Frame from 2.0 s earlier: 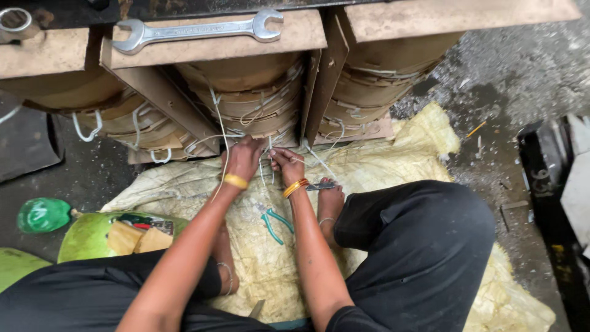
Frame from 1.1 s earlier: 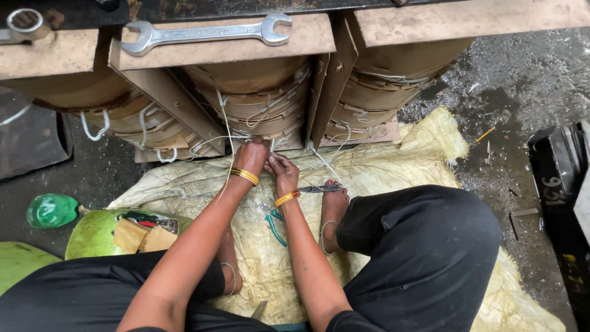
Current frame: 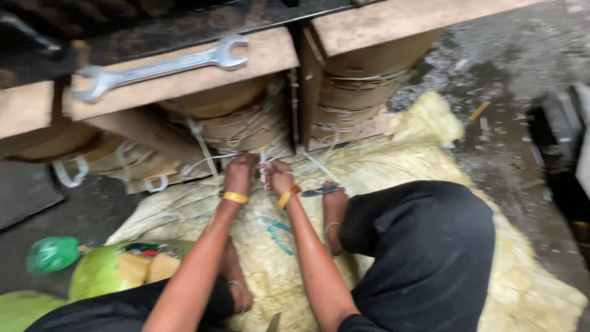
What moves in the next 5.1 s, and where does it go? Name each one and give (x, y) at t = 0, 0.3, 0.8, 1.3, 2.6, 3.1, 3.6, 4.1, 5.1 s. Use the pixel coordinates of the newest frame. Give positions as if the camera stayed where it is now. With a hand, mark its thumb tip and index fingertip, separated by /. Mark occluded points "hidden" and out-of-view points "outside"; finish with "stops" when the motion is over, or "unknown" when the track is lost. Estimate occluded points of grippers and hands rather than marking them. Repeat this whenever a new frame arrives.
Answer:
left hand: (255, 165)/(260, 158) (255, 161)/(260, 154) (261, 158)/(263, 152) (263, 159)/(266, 153) (266, 157)/(270, 147) (268, 158)/(271, 149) (271, 155)/(273, 147) (273, 157)/(275, 147) (276, 156)/(276, 145)
right hand: (267, 156)/(260, 162) (266, 156)/(265, 159) (270, 162)/(271, 157) (276, 160)/(283, 159) (271, 150)/(268, 159) (276, 162)/(284, 153) (278, 146)/(272, 158) (274, 162)/(277, 155) (278, 152)/(276, 154)

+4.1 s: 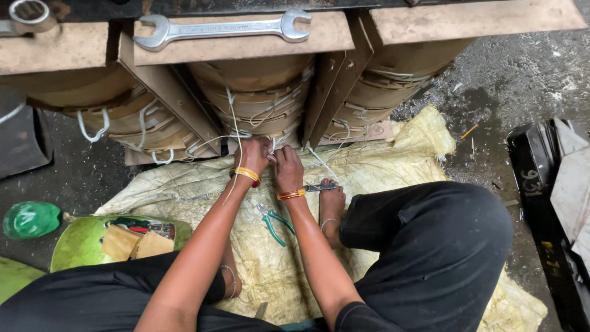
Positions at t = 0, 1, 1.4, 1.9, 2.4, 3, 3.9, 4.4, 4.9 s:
teal-handled pliers: (272, 219) (272, 219) (272, 219) (273, 221) (270, 202) (278, 173) (267, 207) (277, 209) (283, 205)
left hand: (267, 151)/(270, 142) (270, 151)/(271, 140) (274, 148)/(273, 142) (270, 149)/(275, 141) (278, 150)/(275, 140) (273, 147)/(280, 138) (276, 143)/(275, 138) (287, 144)/(288, 136) (262, 108)/(267, 111)
right hand: (269, 155)/(273, 150) (273, 147)/(271, 148) (271, 156)/(278, 147) (261, 208)/(271, 195) (254, 194)/(252, 191) (270, 162)/(266, 166) (250, 204)/(258, 214) (271, 211)/(283, 209) (298, 175)/(304, 162)

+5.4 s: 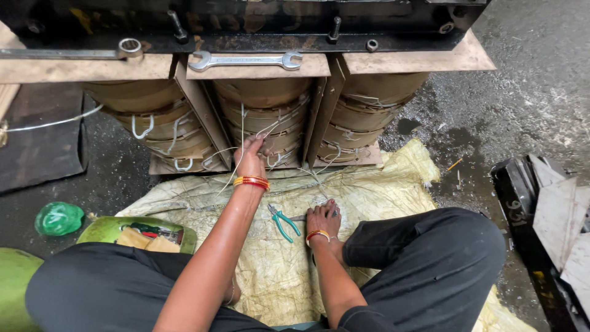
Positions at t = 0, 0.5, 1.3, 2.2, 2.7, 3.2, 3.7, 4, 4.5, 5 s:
flat steel knife: (324, 205) (303, 188) (312, 143) (289, 169) (299, 179) (308, 188) (306, 207) (303, 179) (306, 193) (291, 197)
kinked cream lead wire: (269, 129) (274, 135) (291, 130) (307, 143) (305, 149) (301, 150) (309, 150) (305, 149) stops
left hand: (260, 136)/(261, 133) (252, 119)/(256, 124) (281, 157)/(289, 151) (297, 173)/(302, 173) (288, 187)/(294, 188) (280, 212)/(286, 214) (303, 179)/(309, 185) (276, 230)/(282, 232) (306, 163)/(314, 172) (239, 169)/(228, 162)
right hand: (312, 214)/(312, 210) (297, 189)/(302, 178) (317, 126)/(321, 131) (322, 171)/(317, 163) (311, 183)/(310, 178) (315, 205)/(312, 201) (322, 218)/(330, 219) (327, 197)/(333, 198) (328, 204)/(333, 210) (314, 213)/(322, 216)

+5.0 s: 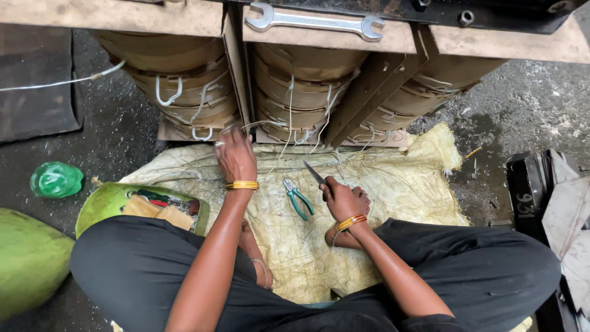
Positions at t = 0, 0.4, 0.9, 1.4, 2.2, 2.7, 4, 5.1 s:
flat steel knife: (317, 176) (308, 160) (296, 170) (292, 179) (297, 173) (333, 208) (347, 181) (347, 181)
short thin lead wire: (254, 124) (288, 149) (290, 157) (288, 155) (287, 154) (290, 147) stops
left hand: (248, 136)/(235, 126) (295, 183)/(295, 168) (298, 196)/(306, 193) (296, 194)/(306, 199) (292, 191)/(301, 196) (283, 190)/(292, 194) (275, 206)/(266, 201) (313, 200)/(314, 198)
right hand: (322, 187)/(329, 191) (320, 169)/(323, 166) (314, 174)/(302, 167) (310, 190)/(306, 184) (302, 185)/(305, 179) (351, 218)/(347, 212) (327, 168)/(321, 158) (323, 196)/(321, 192)

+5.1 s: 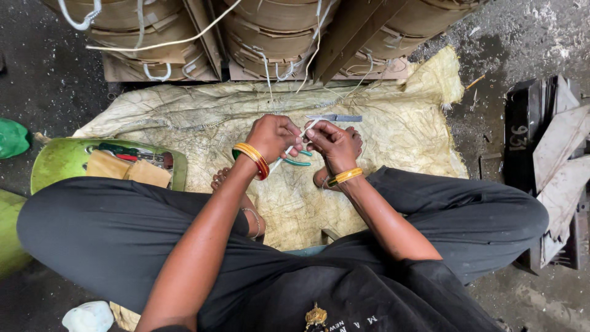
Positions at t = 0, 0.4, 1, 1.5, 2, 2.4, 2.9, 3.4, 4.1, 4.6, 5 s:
white insulating sleeve: (293, 146) (304, 151) (292, 165) (293, 160) (293, 160) (296, 163) (293, 160) (292, 150) (293, 155) (294, 159) (294, 160)
left hand: (299, 140)/(300, 137) (272, 88)/(273, 88) (303, 124)/(305, 117) (303, 125)/(306, 118) (305, 125)/(306, 118) (305, 125)/(305, 119) (305, 127)/(306, 120) (297, 135)/(297, 137) (280, 119)/(275, 127) (299, 117)/(302, 114) (301, 120)/(303, 118)
right hand: (310, 135)/(308, 130) (308, 129)/(305, 120) (299, 147)/(297, 132) (299, 146)/(297, 135) (301, 147)/(299, 133) (302, 144)/(300, 135) (303, 143)/(301, 137) (322, 130)/(321, 127) (297, 146)/(294, 136) stops

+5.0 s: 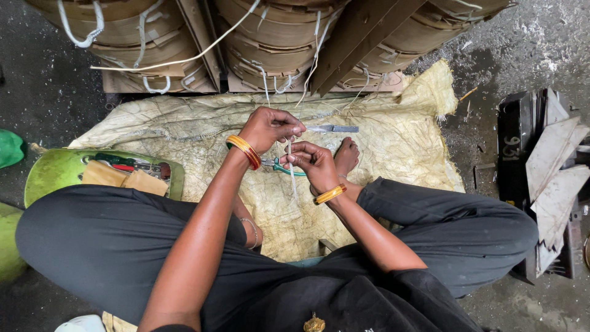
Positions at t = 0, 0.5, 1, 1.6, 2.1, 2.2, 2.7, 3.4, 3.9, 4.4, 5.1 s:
white insulating sleeve: (291, 170) (291, 169) (284, 172) (279, 139) (278, 109) (279, 105) (292, 106) (291, 106) (291, 94) (296, 90) (298, 71)
kinked cream lead wire: (314, 66) (314, 66) (314, 66) (302, 61) (279, 60) (283, 57) (290, 66) (296, 66) (298, 62) (299, 64) (297, 74)
left hand: (298, 130)/(301, 128) (298, 129)/(301, 127) (306, 124)/(306, 125) (301, 52)/(305, 47) (289, 47)/(291, 52) (288, 49)/(292, 57) (295, 56)/(301, 59) (301, 57)/(301, 62) (306, 58)/(299, 57) (299, 59)/(305, 68) (297, 73)/(300, 74)
right hand: (291, 157)/(288, 149) (291, 156)/(288, 149) (290, 150)/(289, 146) (292, 105)/(287, 105) (284, 71)/(276, 71) (286, 71)/(276, 72) (298, 74)/(291, 77) (293, 79)/(287, 79) (291, 96)/(288, 89) (298, 92)/(291, 91) (291, 106)/(282, 106)

